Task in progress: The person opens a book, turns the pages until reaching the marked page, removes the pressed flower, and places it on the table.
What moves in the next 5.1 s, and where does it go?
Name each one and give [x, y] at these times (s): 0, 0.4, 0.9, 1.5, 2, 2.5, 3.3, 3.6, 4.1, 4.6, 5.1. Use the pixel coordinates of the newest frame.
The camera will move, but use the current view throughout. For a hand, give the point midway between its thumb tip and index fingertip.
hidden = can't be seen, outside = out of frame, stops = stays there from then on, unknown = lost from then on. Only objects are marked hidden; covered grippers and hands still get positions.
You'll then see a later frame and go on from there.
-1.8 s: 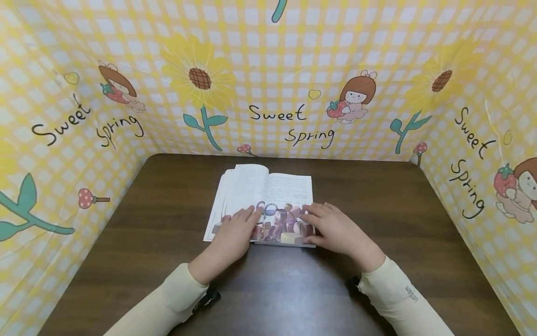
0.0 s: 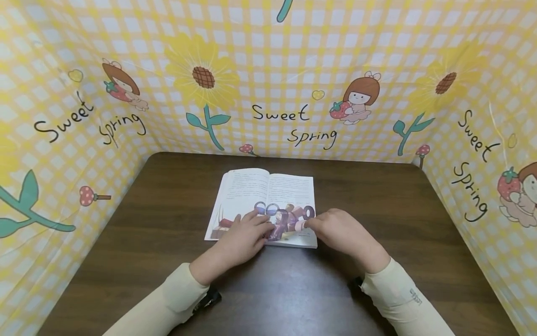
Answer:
left hand: [262, 232] [263, 234] [262, 225] [247, 208] [249, 224] [253, 225] [255, 227] [262, 233] [260, 230] [246, 203] [242, 207]
right hand: [302, 226] [296, 220] [299, 213] [299, 230] [296, 237] [300, 237] [305, 226] [299, 221] [296, 212] [294, 225] [295, 239]

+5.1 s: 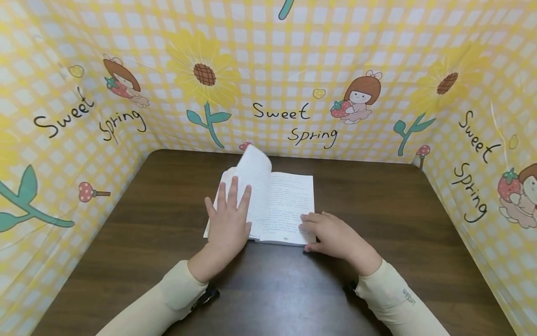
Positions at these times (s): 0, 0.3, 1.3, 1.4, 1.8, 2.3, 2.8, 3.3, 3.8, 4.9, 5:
left hand: [242, 205] [247, 216] [262, 232] [264, 233] [261, 232] [250, 203] [250, 207] [249, 217] [245, 221] [257, 231] [260, 233]
right hand: [294, 237] [295, 237] [297, 224] [296, 223] [293, 215] [293, 213] [291, 227] [291, 232] [293, 236] [300, 223] [299, 221]

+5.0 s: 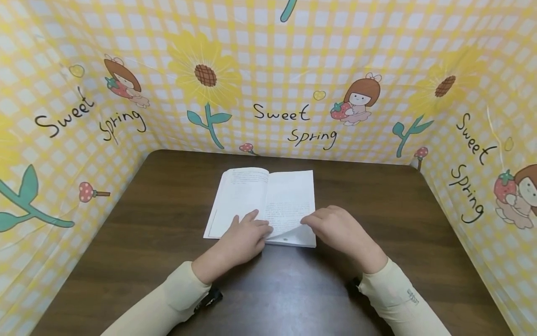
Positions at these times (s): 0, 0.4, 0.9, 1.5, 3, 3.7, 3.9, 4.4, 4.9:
left hand: [260, 234] [260, 229] [251, 202] [244, 214] [263, 235] [256, 221] [254, 209] [249, 211] [249, 222]
right hand: [299, 222] [297, 215] [303, 208] [298, 225] [307, 228] [300, 208] [300, 210] [300, 215] [294, 233]

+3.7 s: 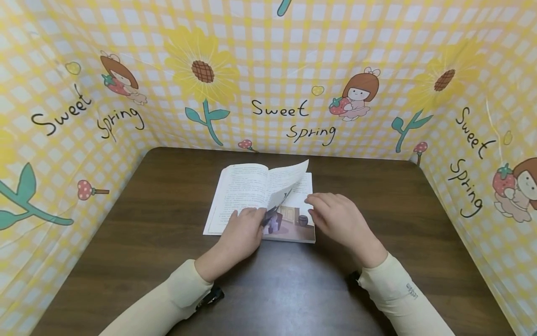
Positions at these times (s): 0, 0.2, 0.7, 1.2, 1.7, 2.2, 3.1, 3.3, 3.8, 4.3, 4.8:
left hand: [255, 218] [253, 206] [248, 208] [248, 218] [249, 221] [250, 221] [248, 218] [252, 218] [262, 230] [257, 217] [249, 199]
right hand: [299, 205] [299, 206] [299, 212] [293, 229] [295, 231] [298, 230] [299, 231] [304, 227] [298, 216] [297, 207] [298, 211]

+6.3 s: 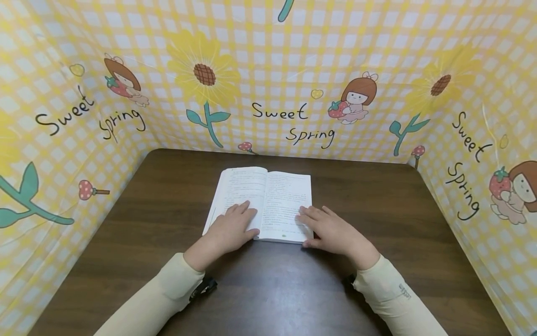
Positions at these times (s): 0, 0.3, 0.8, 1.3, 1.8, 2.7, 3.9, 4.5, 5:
left hand: [249, 219] [249, 219] [249, 219] [257, 227] [258, 228] [249, 208] [252, 222] [258, 227] [259, 232]
right hand: [291, 229] [290, 230] [293, 231] [303, 225] [296, 210] [294, 214] [293, 233] [300, 227] [294, 218]

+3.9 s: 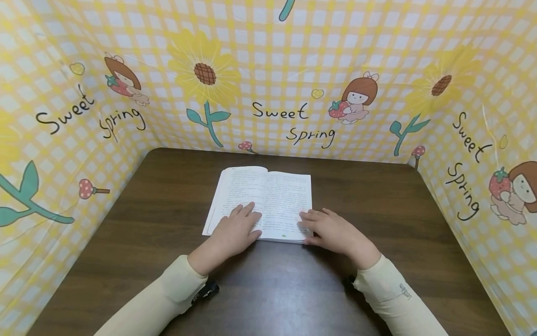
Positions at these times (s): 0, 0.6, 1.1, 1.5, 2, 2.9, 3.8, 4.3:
left hand: [253, 222] [258, 226] [259, 231] [256, 223] [242, 197] [244, 216] [246, 221] [260, 231]
right hand: [293, 232] [301, 227] [294, 217] [295, 207] [297, 210] [291, 230] [300, 230] [296, 219]

